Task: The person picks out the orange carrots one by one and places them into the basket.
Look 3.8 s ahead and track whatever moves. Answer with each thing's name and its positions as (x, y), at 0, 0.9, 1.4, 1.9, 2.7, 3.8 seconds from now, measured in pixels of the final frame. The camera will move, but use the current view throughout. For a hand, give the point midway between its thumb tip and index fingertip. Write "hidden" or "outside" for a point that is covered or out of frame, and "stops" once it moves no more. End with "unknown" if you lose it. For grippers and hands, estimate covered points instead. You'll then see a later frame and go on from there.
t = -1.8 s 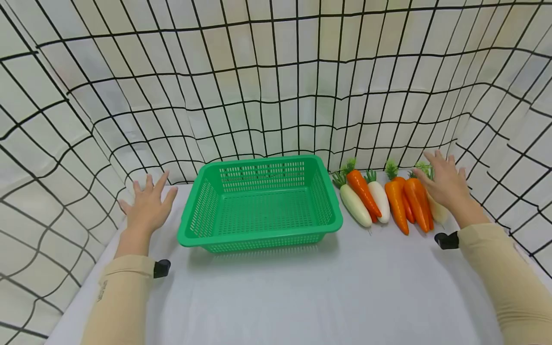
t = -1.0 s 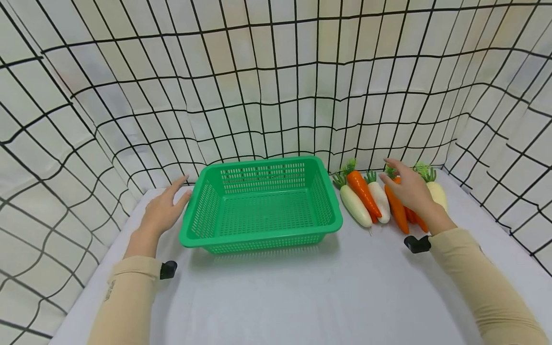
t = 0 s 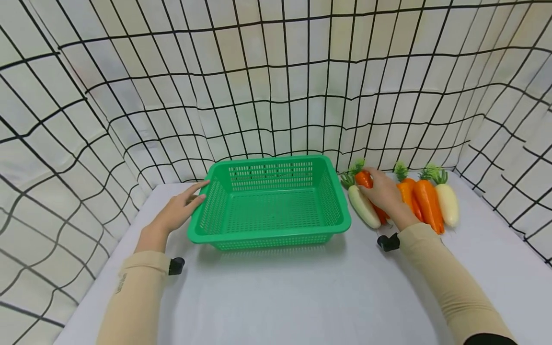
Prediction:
orange toy carrot: (371, 194) (376, 178) (361, 166) (328, 166) (273, 171) (241, 198)
right hand: (349, 177) (354, 162) (341, 148) (310, 145) (259, 148) (227, 181)

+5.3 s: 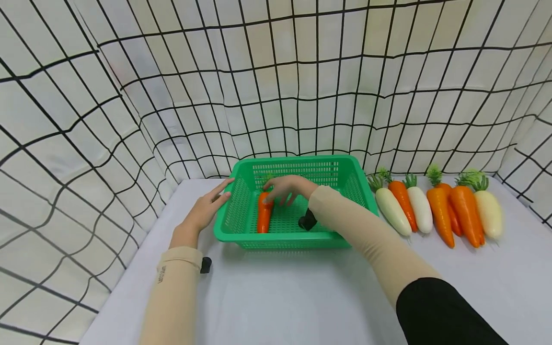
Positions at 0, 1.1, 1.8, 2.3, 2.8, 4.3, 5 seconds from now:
orange toy carrot: (403, 202) (403, 202) (403, 202) (403, 202) (405, 202) (396, 158) (345, 163)
right hand: (253, 194) (321, 153) (376, 165) (385, 182) (382, 184) (381, 133) (326, 140)

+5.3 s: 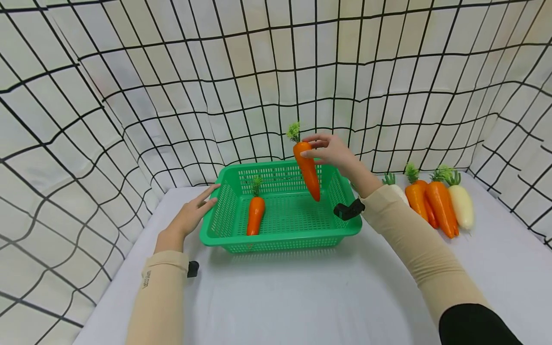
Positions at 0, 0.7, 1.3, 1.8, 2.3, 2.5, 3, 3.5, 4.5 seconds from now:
orange toy carrot: (307, 169) (287, 184) (282, 199) (284, 203) (284, 210) (279, 212) stops
right hand: (292, 149) (272, 164) (270, 178) (267, 180) (268, 194) (269, 199) (272, 192) (294, 169) (395, 173)

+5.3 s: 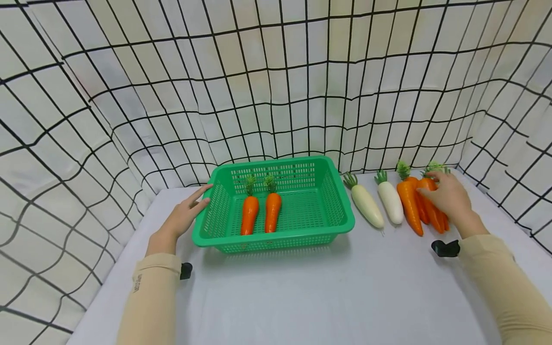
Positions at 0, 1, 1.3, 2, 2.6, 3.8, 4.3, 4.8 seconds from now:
orange toy carrot: (431, 204) (431, 202) (434, 198) (411, 168) (365, 159) (304, 163) (291, 185) (294, 201)
right hand: (410, 182) (413, 188) (416, 182) (392, 151) (347, 142) (291, 145) (272, 169) (274, 189)

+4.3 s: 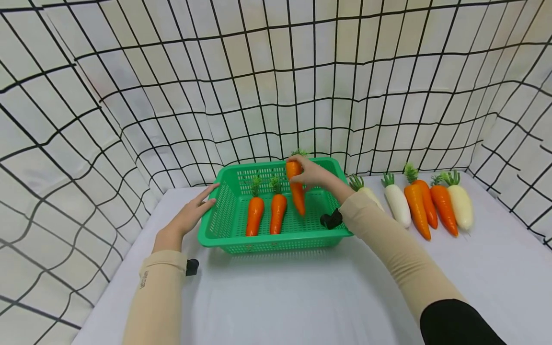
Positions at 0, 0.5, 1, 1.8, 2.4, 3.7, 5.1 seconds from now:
orange toy carrot: (297, 186) (299, 202) (298, 210) stops
right hand: (278, 170) (279, 190) (282, 200) (287, 194) (327, 172) (400, 189) (397, 192)

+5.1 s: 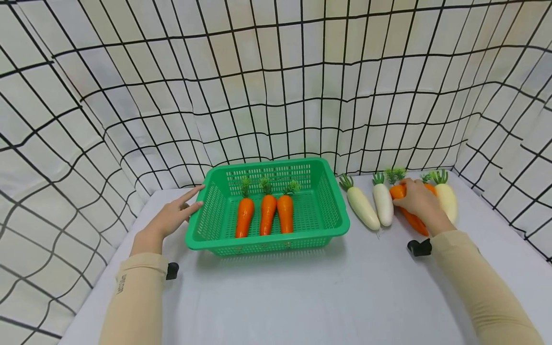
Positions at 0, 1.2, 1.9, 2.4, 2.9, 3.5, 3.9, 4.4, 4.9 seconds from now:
orange toy carrot: (406, 208) (399, 176) (352, 165) (325, 164) (305, 166) (295, 185) (301, 200) (297, 210) (297, 211)
right hand: (385, 191) (384, 153) (336, 143) (310, 144) (294, 147) (278, 166) (281, 183) (284, 198) (284, 200)

